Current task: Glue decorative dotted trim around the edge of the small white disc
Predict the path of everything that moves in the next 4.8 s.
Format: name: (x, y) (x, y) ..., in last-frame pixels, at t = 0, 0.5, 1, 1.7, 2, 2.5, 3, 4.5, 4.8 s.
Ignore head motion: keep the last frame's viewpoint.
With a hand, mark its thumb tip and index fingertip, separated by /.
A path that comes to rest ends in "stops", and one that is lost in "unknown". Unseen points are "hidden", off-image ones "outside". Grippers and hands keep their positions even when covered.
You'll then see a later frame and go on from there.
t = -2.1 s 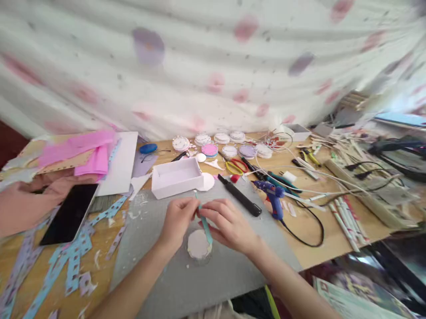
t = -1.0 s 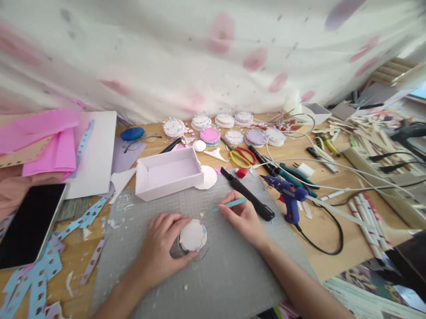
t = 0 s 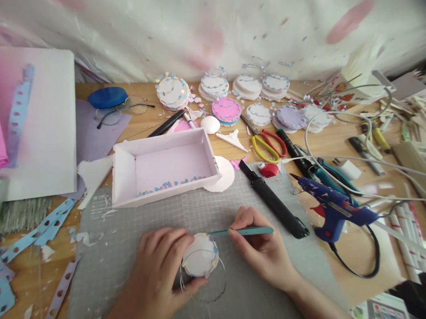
teal tweezers: (242, 231) (242, 232) (240, 232) (240, 232) (242, 233) (272, 231) (275, 224) (223, 223) (223, 223)
white rectangular box: (165, 167) (165, 167) (165, 167) (165, 167) (165, 167) (165, 167) (167, 165) (175, 188) (175, 190)
left hand: (196, 268)/(194, 240) (197, 269)/(194, 240) (197, 268)/(194, 241) (198, 271)/(194, 241) (199, 271)/(195, 244) (200, 275)/(196, 248) (141, 237)/(140, 190) (171, 244)/(163, 236) (172, 245)/(162, 236)
right hand: (232, 232)/(236, 235) (232, 233)/(235, 236) (231, 232)/(235, 235) (231, 232)/(235, 234) (231, 234)/(237, 236) (261, 229)/(263, 228) (269, 223)/(270, 222) (215, 218)/(207, 224) (212, 219)/(204, 226)

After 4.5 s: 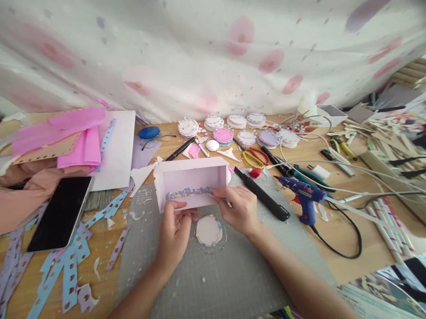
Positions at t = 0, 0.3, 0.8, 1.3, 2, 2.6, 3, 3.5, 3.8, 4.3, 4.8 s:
teal tweezers: (223, 198) (222, 198) (245, 196) (242, 200) (229, 199) (232, 198) (243, 197) (195, 232) (185, 228) (193, 238) (194, 240)
white rectangular box: (191, 183) (191, 184) (190, 173) (183, 166) stops
blue hot glue gun: (305, 194) (305, 194) (305, 194) (305, 194) (305, 194) (305, 194) (305, 194) (305, 194) (305, 194) (307, 188) (248, 196)
tiny blue paper decoration: hidden hidden hidden (213, 200) (204, 203) (206, 203) (213, 190) (188, 197) (190, 196) (202, 205) (208, 205)
left hand: (191, 211)/(185, 207) (191, 212)/(185, 207) (190, 210)/(177, 188) (198, 201)/(200, 199) (201, 206)/(203, 209) (203, 208)/(206, 211) (201, 205)/(207, 207) (192, 203)/(193, 211) (191, 202)/(188, 219) (201, 212)/(197, 230) (204, 214)/(197, 232)
right hand: (218, 196)/(212, 199) (216, 196)/(210, 200) (238, 194)/(246, 195) (238, 200)/(246, 201) (225, 199)/(233, 199) (226, 198)/(235, 198) (238, 195)/(246, 200) (199, 224)/(196, 229) (305, 231)/(308, 236) (303, 199)/(307, 199) (248, 203)/(254, 194)

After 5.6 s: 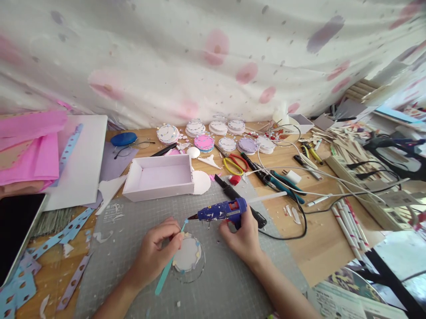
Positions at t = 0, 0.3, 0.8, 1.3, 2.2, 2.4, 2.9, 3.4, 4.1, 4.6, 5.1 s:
teal tweezers: (170, 261) (170, 262) (170, 262) (169, 263) (169, 264) (169, 264) (169, 265) (180, 252) (168, 285) (226, 263) (230, 216)
blue hot glue gun: (223, 212) (222, 213) (222, 213) (222, 214) (223, 216) (223, 216) (224, 215) (285, 197) (282, 201) stops
tiny blue paper decoration: (186, 222) (186, 221) (186, 223) (185, 224) (185, 225) (186, 225) (186, 224) (196, 214) (176, 223) (208, 212) (206, 220)
left hand: (180, 232)/(172, 252) (181, 232)/(173, 252) (181, 233)/(171, 253) (180, 233)/(171, 253) (180, 234)/(170, 255) (180, 233)/(172, 254) (180, 233)/(171, 253) (191, 226)/(183, 245) (177, 237)/(175, 263) (218, 223)/(210, 253) (189, 296)/(184, 227)
right hand: (227, 219)/(228, 210) (227, 220)/(229, 210) (227, 220)/(228, 210) (227, 220)/(228, 212) (228, 222)/(229, 213) (228, 221)/(229, 211) (229, 221)/(229, 210) (273, 204)/(286, 200) (296, 236)/(306, 233) (218, 244)/(215, 258) (222, 210)/(227, 213)

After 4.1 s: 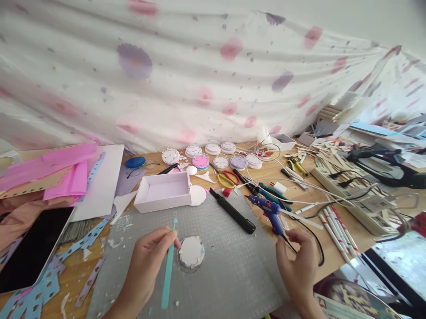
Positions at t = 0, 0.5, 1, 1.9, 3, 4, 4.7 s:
teal tweezers: (169, 266) (212, 248) (220, 218) (213, 217) (212, 225) (213, 222) (220, 212)
small white disc with dotted trim: (192, 252) (192, 252) (192, 252) (192, 241) (191, 239) (191, 239) (189, 244)
tiny blue paper decoration: (176, 221) (199, 211) (200, 222) (194, 220) (195, 221) (195, 224) hidden
left hand: (176, 231)/(175, 251) (206, 218)/(201, 241) (187, 289)/(183, 230) (186, 254)/(186, 233) (187, 254)/(185, 233) (186, 254)/(185, 233) (178, 254)/(176, 217)
right hand: (278, 235)/(284, 231) (207, 236)/(204, 246) (213, 213)/(218, 217) (207, 215)/(214, 219) (205, 225)/(209, 224) (205, 222)/(212, 223) (212, 208)/(220, 211)

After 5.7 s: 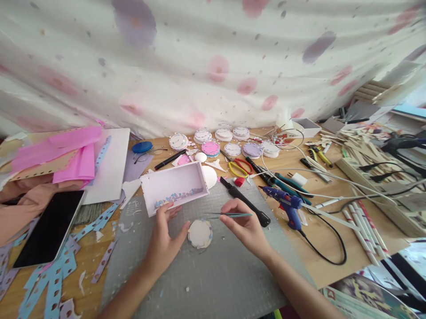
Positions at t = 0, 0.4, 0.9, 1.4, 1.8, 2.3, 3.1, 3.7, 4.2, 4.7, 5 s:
teal tweezers: (230, 214) (211, 190) (194, 193) (228, 193) (228, 198) (221, 205) (216, 208) (222, 203) (216, 208) stops
white rectangular box: (174, 188) (175, 189) (177, 189) (175, 184) (165, 178) stops
tiny pale paper decoration: hidden hidden hidden hidden hidden (196, 208) (193, 214) (192, 220) (193, 216) (194, 215) (195, 200)
left hand: (187, 222)/(175, 206) (186, 222)/(175, 206) (186, 223)/(175, 205) (180, 215)/(171, 197) (183, 214)/(182, 199) (191, 213)/(194, 213) (189, 218)/(192, 218) (190, 220)/(191, 224) (192, 220)/(193, 225) (192, 219)/(193, 224) (188, 214)/(194, 222)
right hand: (222, 216)/(225, 215) (201, 192)/(206, 193) (188, 193)/(190, 195) (221, 191)/(229, 194) (223, 196)/(231, 199) (215, 203)/(224, 206) (211, 209)/(220, 209) (217, 201)/(226, 206) (211, 208)/(219, 209) (211, 207)/(221, 210) (211, 207)/(218, 213)

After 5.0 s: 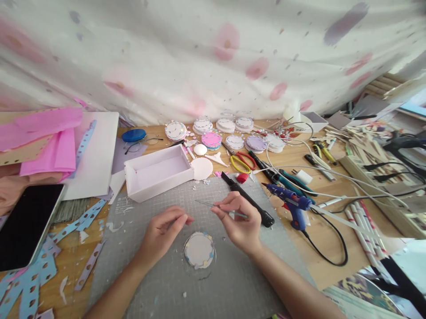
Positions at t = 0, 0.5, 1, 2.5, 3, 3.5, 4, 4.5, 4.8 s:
teal tweezers: (223, 209) (178, 234) (169, 242) (177, 247) stops
blue hot glue gun: (292, 200) (292, 200) (292, 202) (225, 199) stops
tiny pale paper decoration: (196, 200) (173, 200) (178, 204) (190, 210) stops
left hand: (186, 216)/(193, 224) (175, 212)/(175, 228) (176, 218)/(172, 235) (184, 225)/(178, 242) stops
right hand: (214, 209)/(222, 216) (205, 245)/(189, 248) (291, 222)/(307, 215) (229, 207)/(231, 203) (229, 209)/(229, 201) stops

